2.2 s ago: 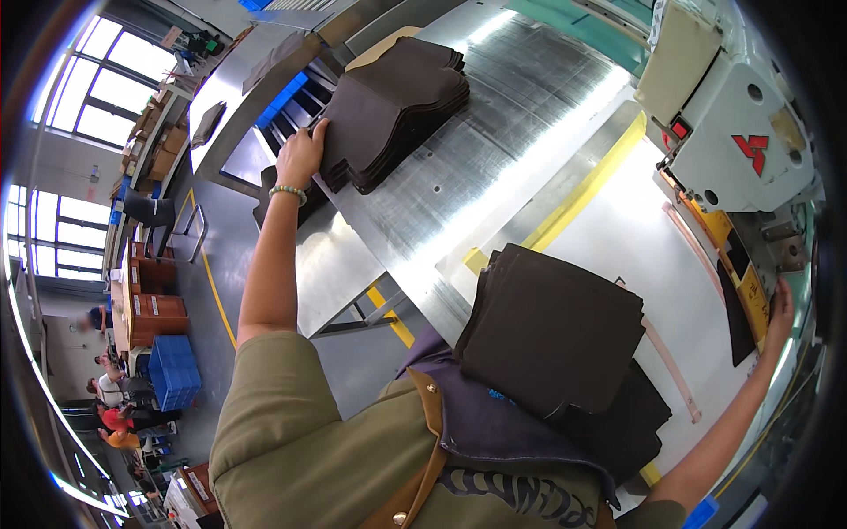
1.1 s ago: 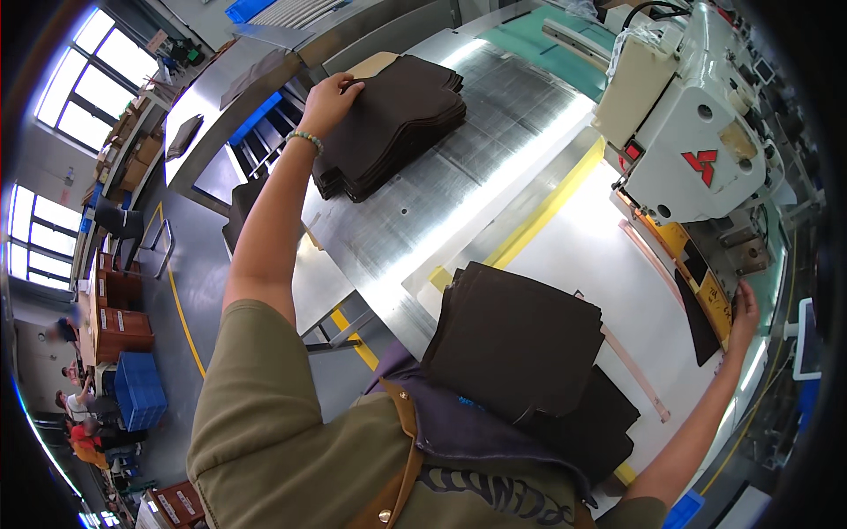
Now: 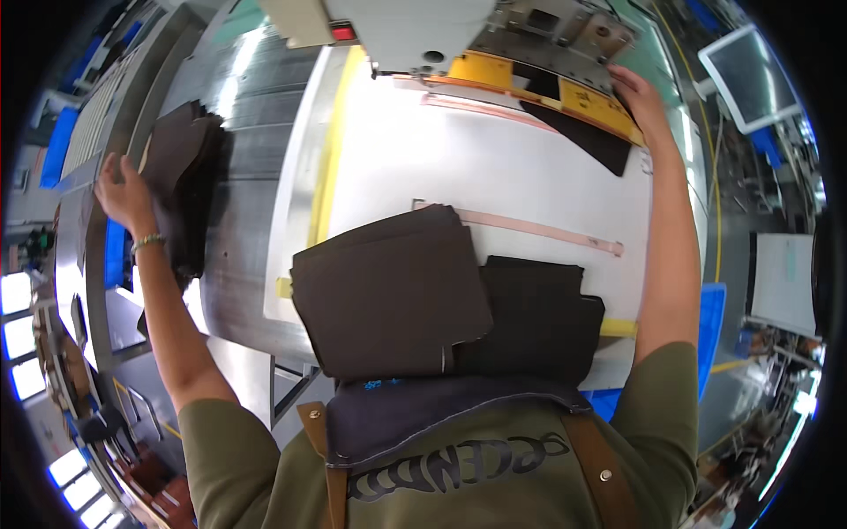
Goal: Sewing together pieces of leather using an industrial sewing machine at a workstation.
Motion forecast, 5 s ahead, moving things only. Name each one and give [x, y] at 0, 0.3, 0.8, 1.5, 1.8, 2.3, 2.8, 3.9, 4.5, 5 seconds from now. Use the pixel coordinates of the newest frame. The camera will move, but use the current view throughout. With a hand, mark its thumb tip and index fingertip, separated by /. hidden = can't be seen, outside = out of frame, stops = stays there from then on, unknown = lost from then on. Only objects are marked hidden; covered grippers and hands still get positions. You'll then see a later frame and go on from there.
black notched leather piece: [582, 132] [584, 137] [588, 138] [517, 112] [511, 109] [502, 107] [514, 113] [514, 113] [514, 113] hidden
dark brown notched leather piece: [390, 298] [390, 298] [390, 298] [390, 298] [390, 298] [390, 298] [390, 298] [401, 306] [403, 303] [508, 163]
left hand: [126, 157]/[114, 157] [395, 189]/[437, 160] [547, 187]/[570, 142] [492, 182]/[511, 133] [492, 184]/[502, 128] [489, 181]/[493, 124] [471, 168]/[478, 151] [380, 216]/[384, 190] [385, 169]/[382, 151] [458, 170]/[459, 127]
right hand: [612, 78]/[605, 67] [619, 77]/[611, 64] [617, 208]/[616, 176] [545, 179]/[562, 130] [539, 182]/[552, 128] [536, 185]/[541, 130] [546, 192]/[537, 172] [465, 262]/[469, 243] [484, 236]/[497, 235] [562, 127]/[559, 124]

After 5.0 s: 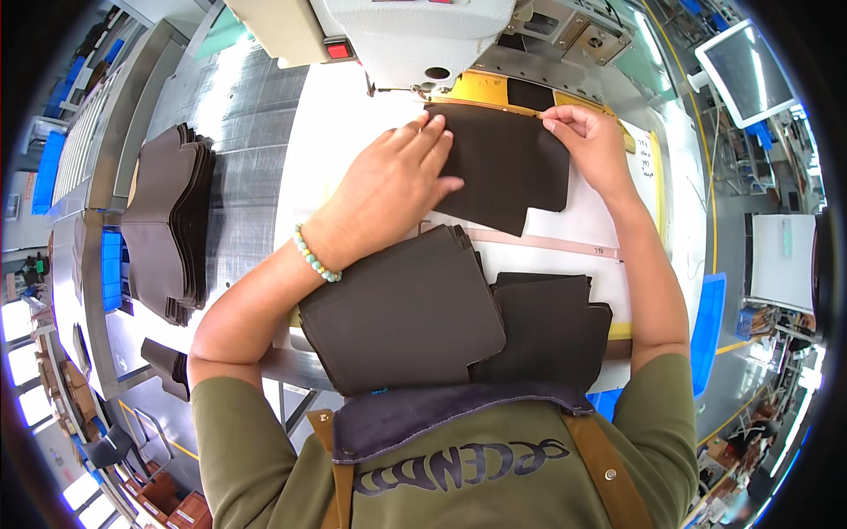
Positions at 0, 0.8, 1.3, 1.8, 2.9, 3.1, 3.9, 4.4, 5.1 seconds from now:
dark brown notched leather piece: [496, 165] [495, 166] [497, 164] hidden [505, 158] [486, 166] [487, 162] [471, 158] [446, 155]
right hand: [547, 123]/[544, 119] [545, 122]/[547, 118] [532, 134]/[528, 123] [584, 172]/[580, 146] [564, 179]/[558, 146] [548, 185]/[544, 155] [563, 178]/[550, 151] [555, 177]/[544, 150] [633, 135]/[632, 107]

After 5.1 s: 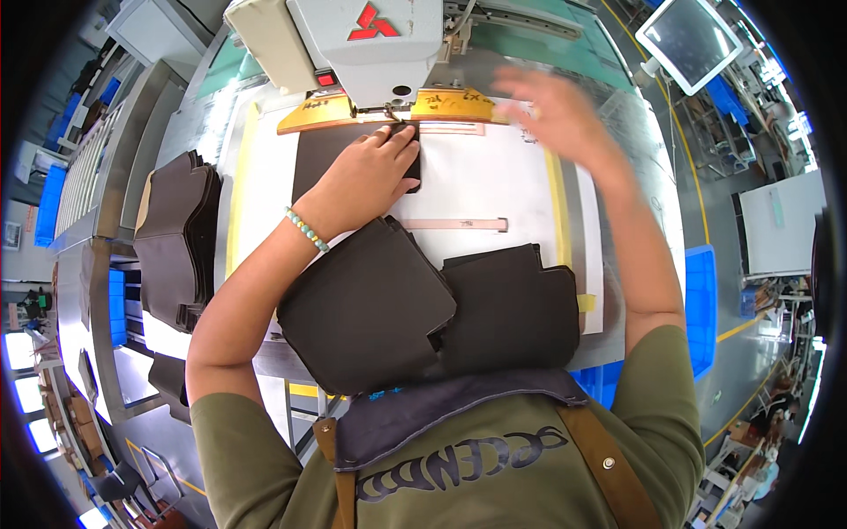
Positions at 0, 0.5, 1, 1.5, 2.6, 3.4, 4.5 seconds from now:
black notched leather piece: hidden hidden hidden hidden [170, 192] [143, 142] [188, 188]
dark brown notched leather piece: [351, 165] [357, 166] [378, 163] [471, 164] [169, 269] [124, 213] [183, 271]
black notched leather piece: [510, 308] [510, 308] [510, 308] [510, 308] [606, 309] stops
left hand: [412, 184]/[412, 145] [378, 178]/[378, 144] [302, 151]/[310, 138] [412, 146]/[424, 139] [143, 274]/[138, 246] [89, 207]/[88, 172] [154, 218]/[149, 202]
right hand: [508, 108]/[507, 84] [677, 75]/[697, 58] [482, 206]/[459, 166] [590, 229]/[577, 202] [621, 280]/[620, 249] stops

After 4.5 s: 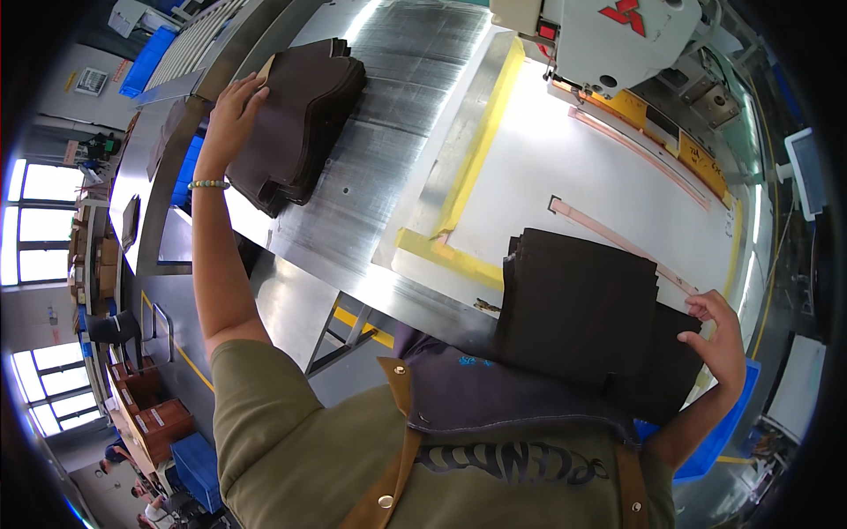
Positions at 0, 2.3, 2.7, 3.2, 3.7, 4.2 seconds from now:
dark brown notched leather piece: [275, 152] [286, 135] stops
black notched leather piece: [664, 360] [671, 155] [640, 136] [630, 127] stops
left hand: [264, 92]/[263, 77] [625, 194]/[646, 152] [605, 188]/[621, 138] [609, 191]/[614, 136] [604, 187]/[614, 139] [602, 186]/[612, 136]
right hand: [684, 342]/[694, 304] [734, 168]/[727, 153] [658, 199]/[660, 168] [648, 198]/[658, 156] [648, 201]/[660, 159] unknown

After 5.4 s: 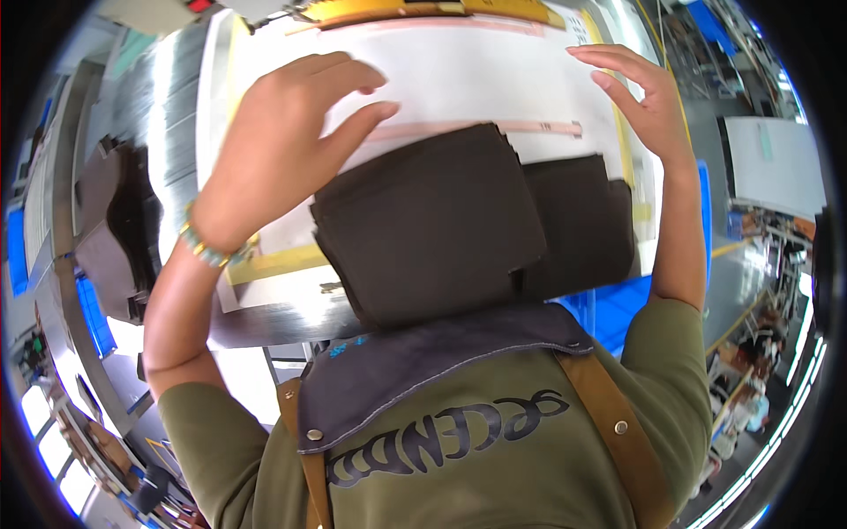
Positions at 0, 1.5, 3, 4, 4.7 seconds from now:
black notched leather piece: [417, 19] [417, 19] [395, 22] stops
dark brown notched leather piece: [430, 225] [358, 243] [422, 138] [418, 141] [416, 79]
left hand: [374, 110]/[373, 82] [326, 230]/[327, 188] [343, 87]/[348, 49] [344, 94]/[348, 66] [360, 91]/[355, 66]
right hand: [593, 76]/[577, 57] [418, 197]/[419, 178] [484, 45]/[464, 28] [446, 68]/[448, 48] [450, 32]/[466, 26]

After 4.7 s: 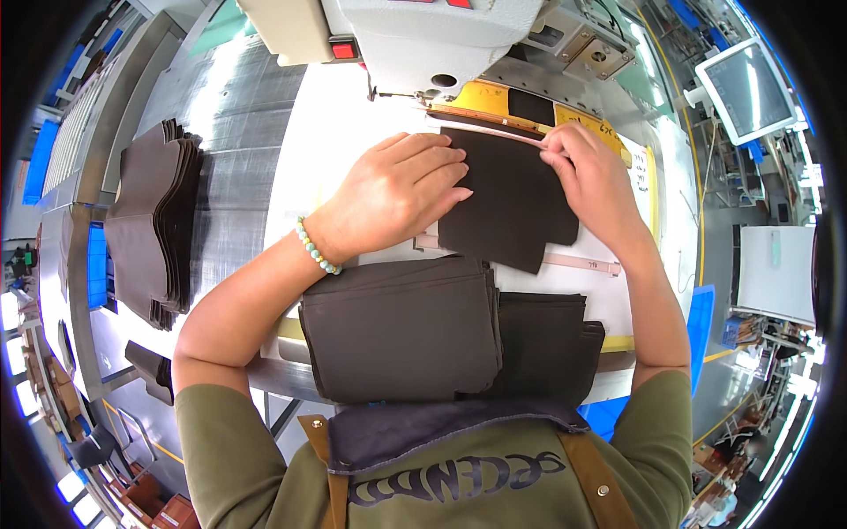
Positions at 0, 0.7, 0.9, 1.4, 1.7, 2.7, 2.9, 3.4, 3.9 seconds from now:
dark brown notched leather piece: [506, 196] [497, 177] [500, 178] [495, 177] stops
left hand: [455, 193]/[460, 169] [448, 188]/[451, 146] [448, 187]/[450, 141] [444, 183]/[452, 136] [445, 185]/[451, 141] [449, 178]/[444, 132] [445, 174]/[448, 130] [447, 175]/[447, 134] [435, 186]/[444, 144]
right hand: [545, 155]/[561, 154] [529, 135]/[524, 125] [528, 135]/[525, 126] [522, 135]/[519, 126] [524, 136]/[521, 126] [526, 154]/[512, 137] [565, 161]/[546, 141] [559, 186]/[550, 161] [560, 186]/[551, 162]

